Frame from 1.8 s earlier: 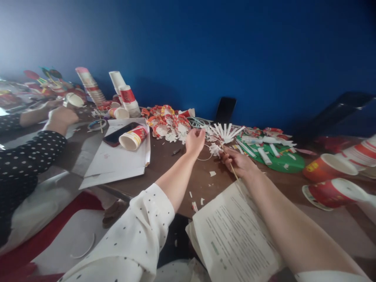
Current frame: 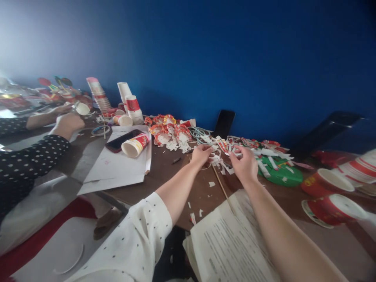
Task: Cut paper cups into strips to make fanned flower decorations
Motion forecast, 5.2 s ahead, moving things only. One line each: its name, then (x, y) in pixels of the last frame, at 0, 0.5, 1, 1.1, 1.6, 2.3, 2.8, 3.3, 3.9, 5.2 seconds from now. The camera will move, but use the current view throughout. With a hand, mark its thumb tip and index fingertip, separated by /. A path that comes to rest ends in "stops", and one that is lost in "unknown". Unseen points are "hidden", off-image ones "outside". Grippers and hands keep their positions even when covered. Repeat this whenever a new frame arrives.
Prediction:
red and white paper cup cut into a fanned flower: (226, 149) (232, 140) (207, 140) (207, 141) (203, 137) (201, 132) (201, 132) (202, 132) stops
black-handled scissors: hidden hidden (243, 174) (242, 170) (239, 159) (229, 143) stops
left hand: (215, 148)/(212, 149) (230, 156)/(228, 163) (213, 144)/(211, 144) (212, 144)/(212, 144) (207, 140)/(208, 140) (204, 133)/(204, 132) stops
right hand: (230, 152)/(233, 147) (237, 143)/(238, 148) (238, 161)/(240, 160) (240, 168)/(242, 166) (243, 166)/(240, 160) (224, 147)/(224, 146) (222, 148)/(222, 147) (224, 146)/(224, 145) stops

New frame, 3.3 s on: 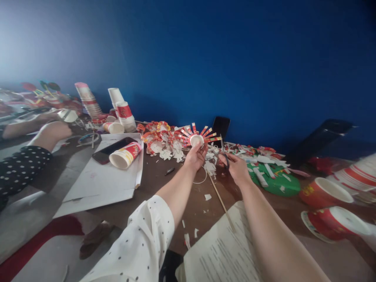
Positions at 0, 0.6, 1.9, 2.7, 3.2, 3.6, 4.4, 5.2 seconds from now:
right hand: (219, 156)/(219, 153) (220, 154)/(219, 154) (220, 155)/(219, 153) (220, 155)/(220, 154) (219, 157)/(219, 157) (220, 155)/(220, 155) (221, 154)/(220, 154) (222, 157)/(223, 162)

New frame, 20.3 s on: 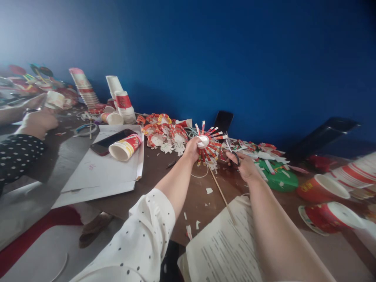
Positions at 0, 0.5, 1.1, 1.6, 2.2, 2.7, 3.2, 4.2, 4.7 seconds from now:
right hand: (227, 152)/(226, 158) (227, 151)/(226, 157) (226, 151)/(226, 157) (225, 152)/(227, 157) (225, 151)/(228, 159) (229, 150)/(229, 154) (229, 153)/(229, 161) (228, 155)/(231, 160) (229, 154)/(233, 162)

